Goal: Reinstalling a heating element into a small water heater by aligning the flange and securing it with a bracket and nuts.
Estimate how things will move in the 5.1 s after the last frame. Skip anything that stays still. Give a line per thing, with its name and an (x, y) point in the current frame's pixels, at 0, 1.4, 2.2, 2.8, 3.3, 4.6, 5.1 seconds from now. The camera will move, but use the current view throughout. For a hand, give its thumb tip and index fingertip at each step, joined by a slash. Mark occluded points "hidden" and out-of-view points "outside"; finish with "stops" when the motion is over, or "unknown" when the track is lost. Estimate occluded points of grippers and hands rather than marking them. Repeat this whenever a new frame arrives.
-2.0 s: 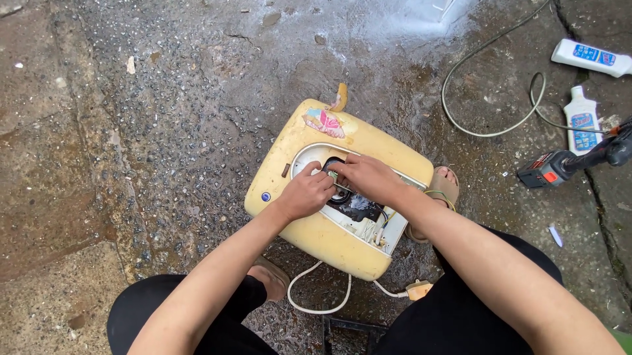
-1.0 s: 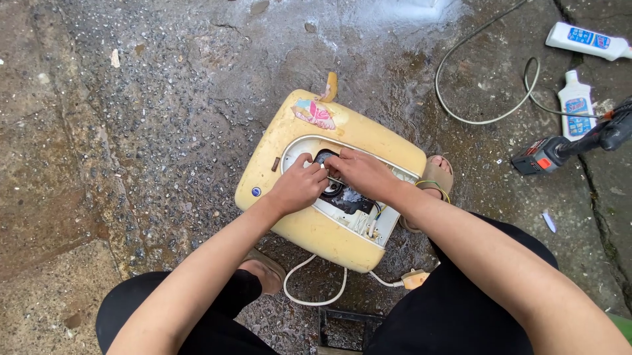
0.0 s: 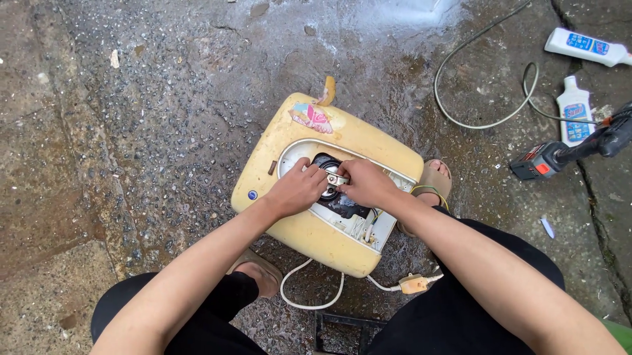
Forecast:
metal clamp bracket: (337, 180) (336, 178) (330, 184) (346, 157) (337, 174) (330, 170) (330, 177)
right hand: (340, 191)/(341, 178) (335, 182)/(331, 179) (337, 185)/(329, 182) (338, 170)/(337, 164) (333, 183)/(331, 177) (334, 177)/(338, 161) (331, 184)/(332, 173)

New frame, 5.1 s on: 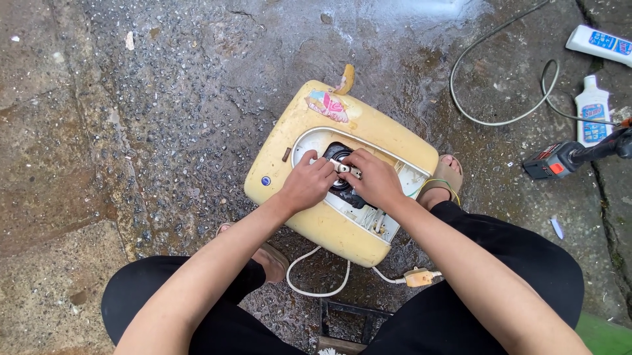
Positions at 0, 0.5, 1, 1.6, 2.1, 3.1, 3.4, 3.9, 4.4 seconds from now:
metal clamp bracket: (344, 169) (342, 168) (343, 168) (341, 169) (344, 170) (364, 145) (351, 160) (350, 176) (343, 179)
right hand: (345, 176)/(345, 165) (346, 178)/(344, 166) (346, 181)/(344, 169) (352, 179)/(342, 171) (349, 179)/(345, 168) (363, 165)/(365, 153) (347, 175)/(351, 164) (346, 173)/(355, 170) (344, 174)/(351, 178)

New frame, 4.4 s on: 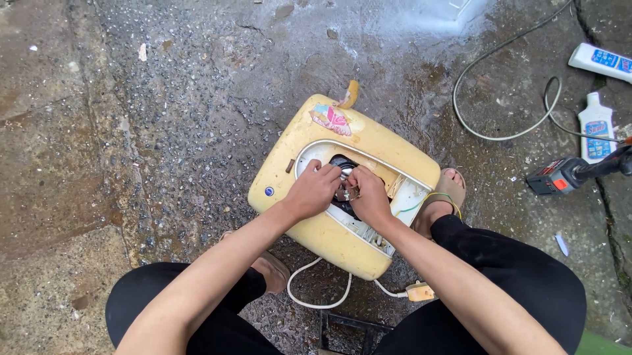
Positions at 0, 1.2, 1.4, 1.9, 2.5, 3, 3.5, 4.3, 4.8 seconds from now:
metal clamp bracket: (347, 188) (348, 177) (349, 171) (348, 172) (351, 174) (350, 176) (353, 177) (354, 179) (350, 186)

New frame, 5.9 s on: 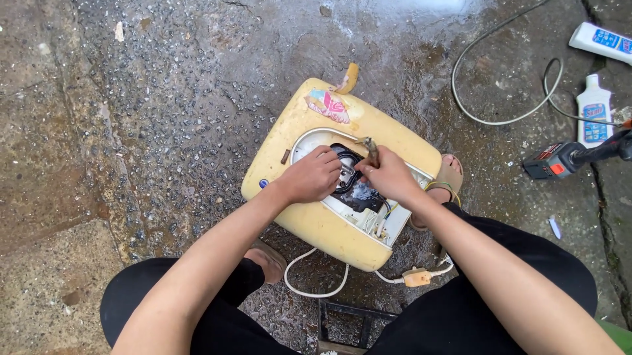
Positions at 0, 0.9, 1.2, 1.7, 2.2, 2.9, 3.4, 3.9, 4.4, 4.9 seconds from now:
metal clamp bracket: (369, 150) (352, 176) (352, 178) (353, 179) (361, 172) (364, 171) (353, 177) (349, 173) stops
left hand: (340, 178)/(334, 175) (341, 179)/(335, 176) (341, 179)/(333, 177) (341, 179)/(333, 174) (343, 174)/(337, 171) (346, 180)/(342, 172) (340, 187)/(333, 175) (337, 148)/(336, 138) stops
right hand: (363, 167)/(367, 167) (353, 175)/(355, 176) (350, 176)/(354, 177) (355, 176)/(355, 178) (356, 177)/(364, 177) (356, 177)/(364, 174) (353, 181)/(354, 179) (349, 175)/(352, 179) stops

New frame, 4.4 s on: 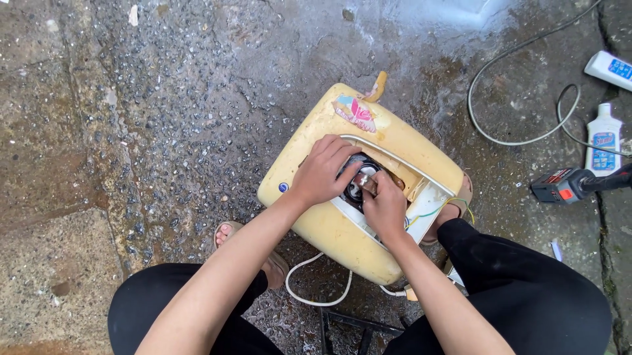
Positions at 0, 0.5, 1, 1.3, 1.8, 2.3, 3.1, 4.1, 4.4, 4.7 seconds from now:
metal clamp bracket: (365, 181) (366, 182) (365, 183) (360, 179) (371, 184) (376, 180) (376, 180) (402, 158) (369, 166) (368, 174)
left hand: (363, 163)/(362, 148) (363, 163)/(361, 147) (364, 165)/(361, 146) (366, 166)/(361, 149) (364, 166)/(358, 149) (362, 181)/(360, 172) (358, 184)/(357, 180) (353, 184)/(358, 180) (355, 185)/(357, 181) (356, 185)/(353, 184)
right hand: (363, 186)/(372, 188) (365, 188)/(371, 189) (365, 188)/(370, 189) (364, 191)/(369, 190) (364, 189)/(374, 195) (366, 183)/(378, 191) (366, 182)/(378, 190) (387, 179)/(397, 172) (361, 188)/(373, 179) (367, 185)/(375, 184)

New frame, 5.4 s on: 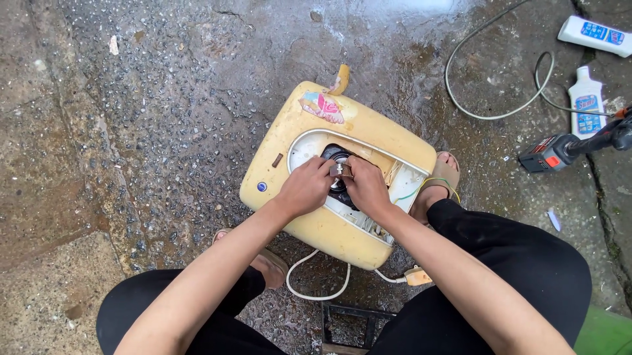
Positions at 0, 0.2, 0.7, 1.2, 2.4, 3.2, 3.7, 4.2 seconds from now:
metal clamp bracket: (341, 171) (340, 171) (351, 148) (367, 117) (363, 137) (344, 167) stops
right hand: (344, 175)/(348, 176) (344, 174)/(349, 175) (350, 169)/(353, 159) (364, 142)/(371, 139) (367, 152)/(371, 149) (343, 176)/(345, 163) (343, 179)/(338, 159) (346, 181)/(341, 163)

